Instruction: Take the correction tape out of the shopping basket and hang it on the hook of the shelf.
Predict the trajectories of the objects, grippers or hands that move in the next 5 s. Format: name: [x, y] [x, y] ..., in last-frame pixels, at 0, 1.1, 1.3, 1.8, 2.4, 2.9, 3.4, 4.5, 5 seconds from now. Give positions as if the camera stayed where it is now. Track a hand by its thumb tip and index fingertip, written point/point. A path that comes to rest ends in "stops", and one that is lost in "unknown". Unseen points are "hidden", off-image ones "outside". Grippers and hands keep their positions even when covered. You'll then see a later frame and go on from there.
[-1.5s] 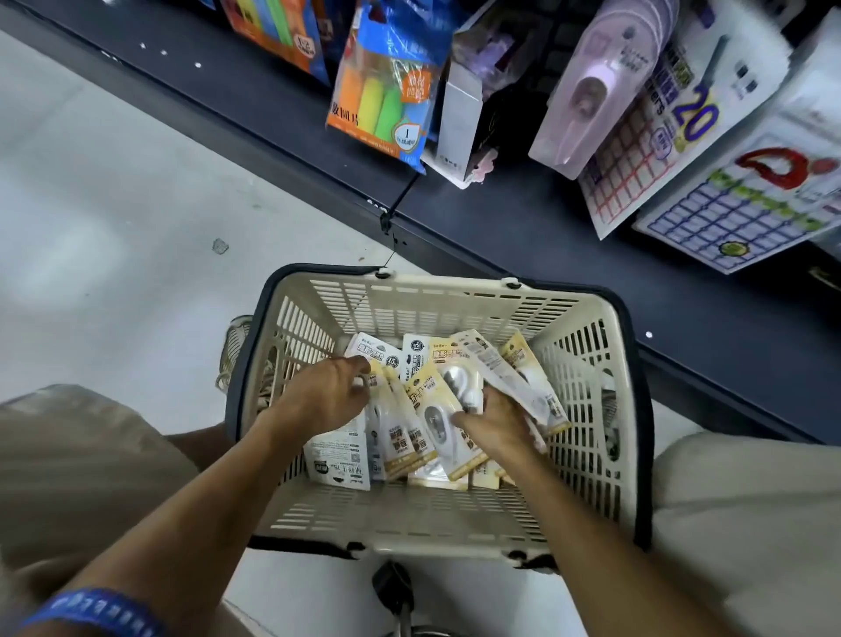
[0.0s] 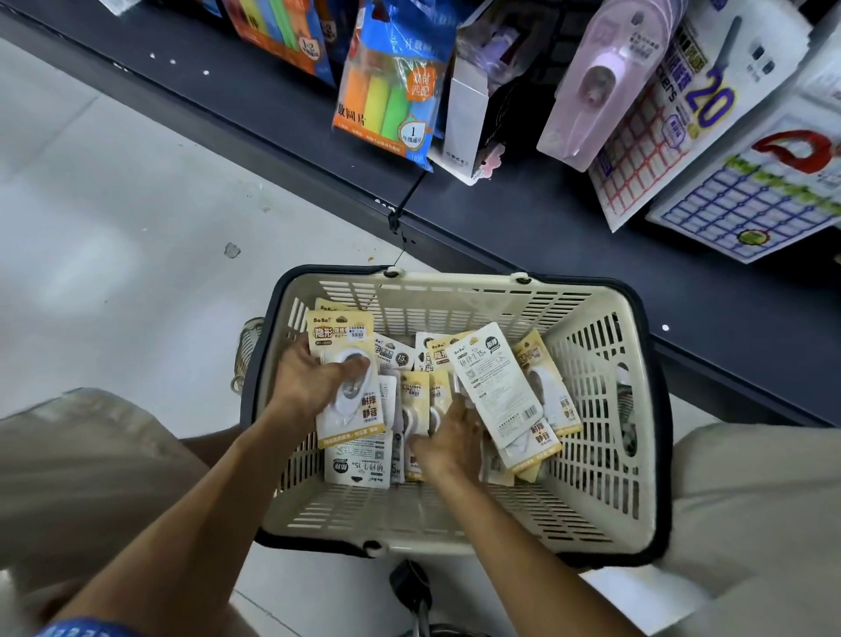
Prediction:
yellow correction tape pack: hidden [590, 299] [777, 152] hidden hidden hidden hidden hidden hidden
yellow correction tape pack: [346, 374] [513, 282] [597, 107] hidden hidden hidden hidden hidden hidden
left hand: [365, 367]/[349, 349] [480, 233]/[499, 232] [636, 97]/[611, 84] unknown
right hand: [412, 434]/[458, 391] [554, 257]/[542, 238] outside/[795, 21] unknown

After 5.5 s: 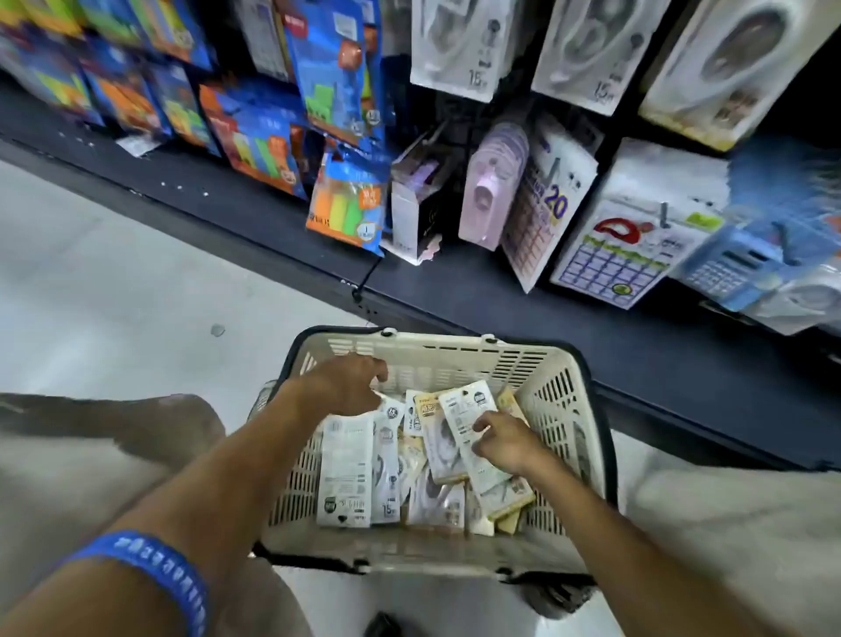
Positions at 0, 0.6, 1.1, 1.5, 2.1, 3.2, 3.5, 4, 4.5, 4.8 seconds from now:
white correction tape pack: [346, 470] [336, 464] [341, 442] [411, 418] [522, 198] hidden outside hidden hidden hidden
white correction tape pack: hidden hidden hidden hidden [432, 368] [537, 250] [493, 226] [508, 204] [549, 42] [619, 2]
white correction tape pack: hidden hidden hidden [368, 429] [401, 275] [473, 134] [441, 104] [439, 98] [377, 53] [400, 82]
yellow correction tape pack: hidden hidden hidden hidden [385, 151] outside outside outside outside outside
left hand: [376, 400]/[382, 379] [331, 432]/[336, 427] [330, 407]/[336, 405] [393, 375]/[362, 365] [432, 260]/[417, 229] [528, 104]/[503, 75] [499, 76]/[461, 46] [491, 65]/[462, 32] outside [410, 37]/outside
right hand: [472, 449]/[471, 437] [334, 452]/[376, 438] [346, 455]/[360, 439] [413, 424]/[407, 409] [517, 219]/[523, 194] [625, 107]/[640, 8] [621, 40]/outside [534, 93]/[527, 81] [586, 95]/[586, 94] [653, 52]/[661, 45]

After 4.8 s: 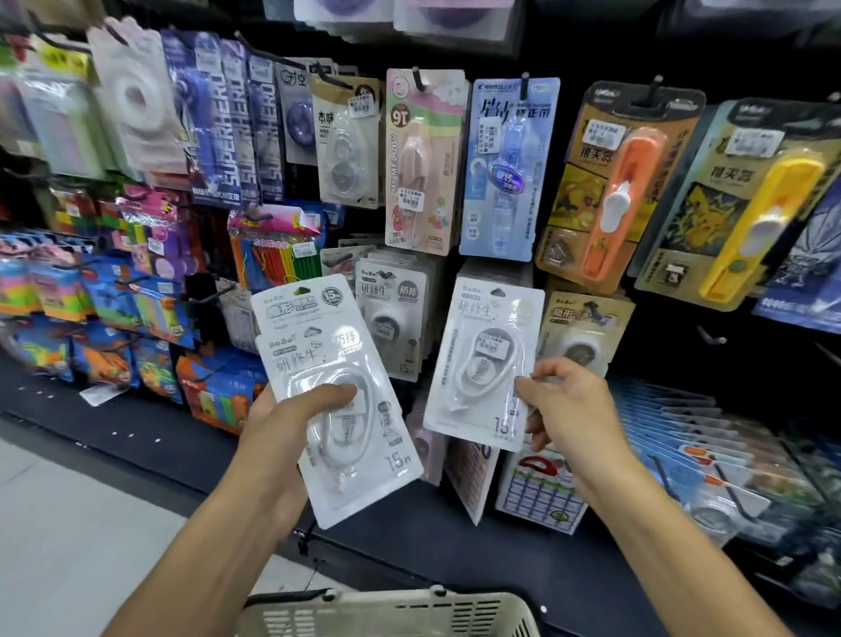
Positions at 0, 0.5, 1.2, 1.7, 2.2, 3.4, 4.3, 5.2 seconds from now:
white correction tape pack: [484, 361] [472, 339] hidden hidden hidden hidden hidden hidden
white correction tape pack: [344, 420] [383, 422] [486, 365] hidden hidden [488, 349] stops
yellow correction tape pack: [300, 299] [344, 306] [336, 355] [465, 370] [479, 346] [604, 386] hidden hidden
left hand: [352, 393]/[344, 359] [393, 401]/[375, 367] [333, 370]/[331, 341] [456, 477]/[450, 370] [422, 449]/[422, 373] [425, 455]/[424, 385] outside outside
right hand: [514, 380]/[516, 378] [407, 453]/[412, 440] [502, 399]/[530, 367] [448, 394]/[448, 358] [490, 363]/[485, 354] [628, 405]/[622, 410] outside outside

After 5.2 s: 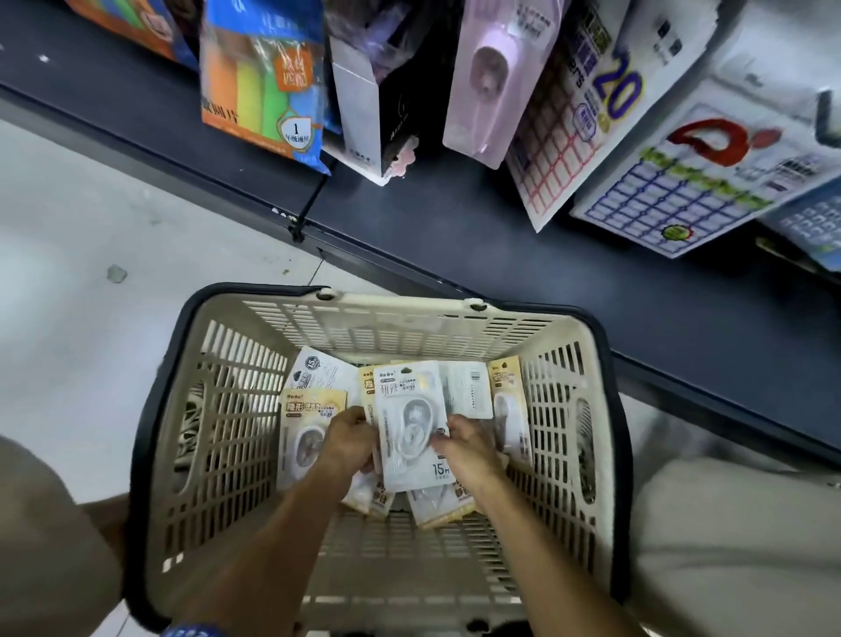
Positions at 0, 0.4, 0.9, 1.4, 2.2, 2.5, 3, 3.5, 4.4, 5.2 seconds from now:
white correction tape pack: [411, 427] [401, 431] [329, 416] [308, 415] [348, 369] hidden hidden hidden hidden hidden
yellow correction tape pack: hidden hidden [420, 471] [426, 453] hidden hidden hidden hidden hidden hidden
left hand: [361, 442]/[377, 430] [409, 420]/[386, 411] [343, 406]/[318, 395] [321, 411]/[305, 393] unknown
right hand: [429, 434]/[430, 429] [421, 443]/[428, 432] [404, 480]/[440, 446] [436, 495]/[445, 460] unknown

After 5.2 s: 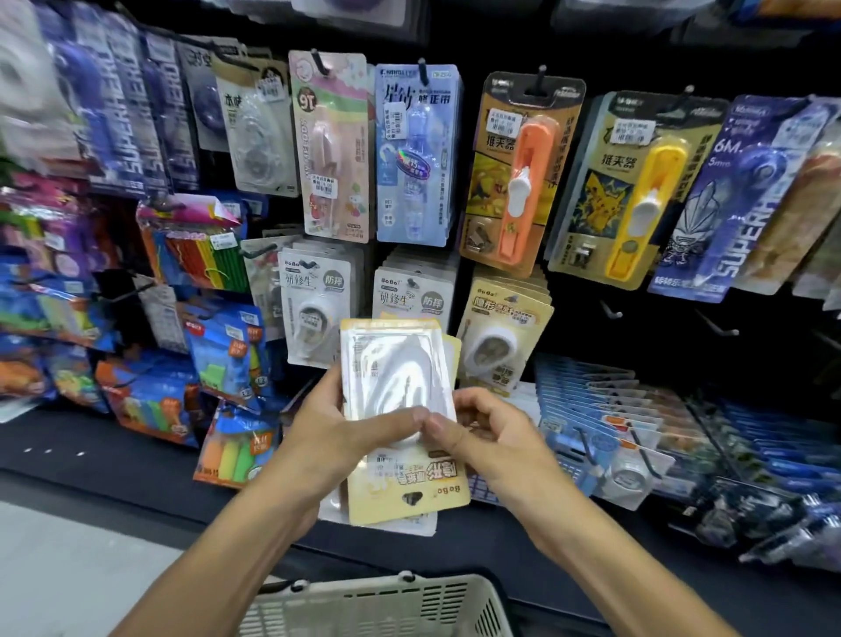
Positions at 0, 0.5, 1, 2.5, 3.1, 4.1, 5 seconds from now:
white correction tape pack: [407, 523] [347, 575] [356, 405] [441, 413] [387, 389] [367, 377] [326, 328]
yellow correction tape pack: [401, 420] [420, 483] [434, 438] hidden hidden hidden hidden
yellow correction tape pack: hidden hidden [413, 333] [483, 308] [504, 365] [515, 335] [515, 335]
left hand: [420, 417]/[395, 364] [443, 499]/[447, 433] [389, 393]/[378, 358] [398, 392]/[395, 393] [352, 370]/[355, 371] [319, 357]/[317, 361] [225, 330]/[209, 303]
right hand: [427, 417]/[432, 427] [448, 448]/[454, 405] [492, 435]/[501, 442] [502, 358]/[474, 356] [538, 338]/[549, 384] [398, 371]/[406, 332] [302, 326]/[324, 326]

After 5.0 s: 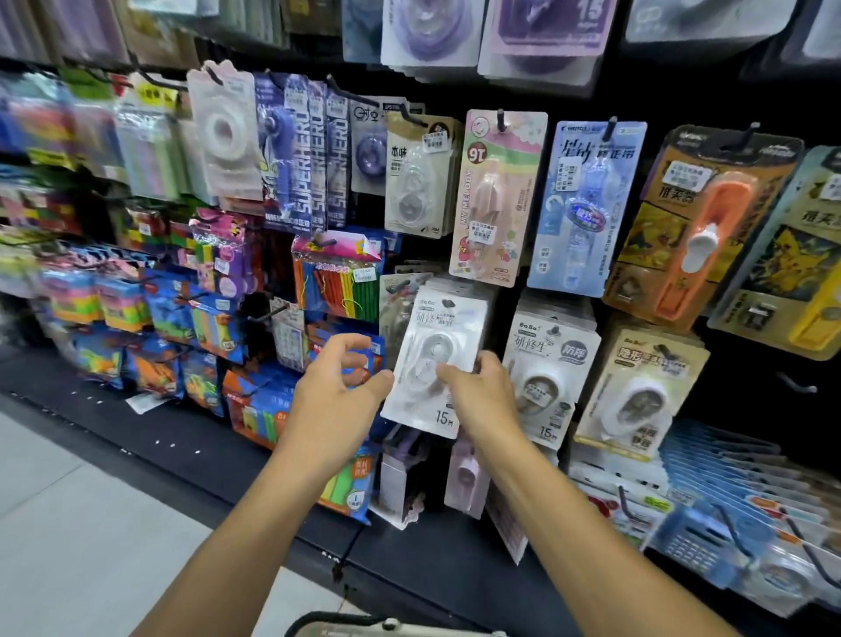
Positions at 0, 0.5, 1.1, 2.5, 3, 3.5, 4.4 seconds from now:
left hand: [387, 366]/[375, 338] [413, 408]/[408, 373] outside outside outside outside outside
right hand: [442, 364]/[457, 365] [446, 429]/[438, 376] outside outside outside outside outside

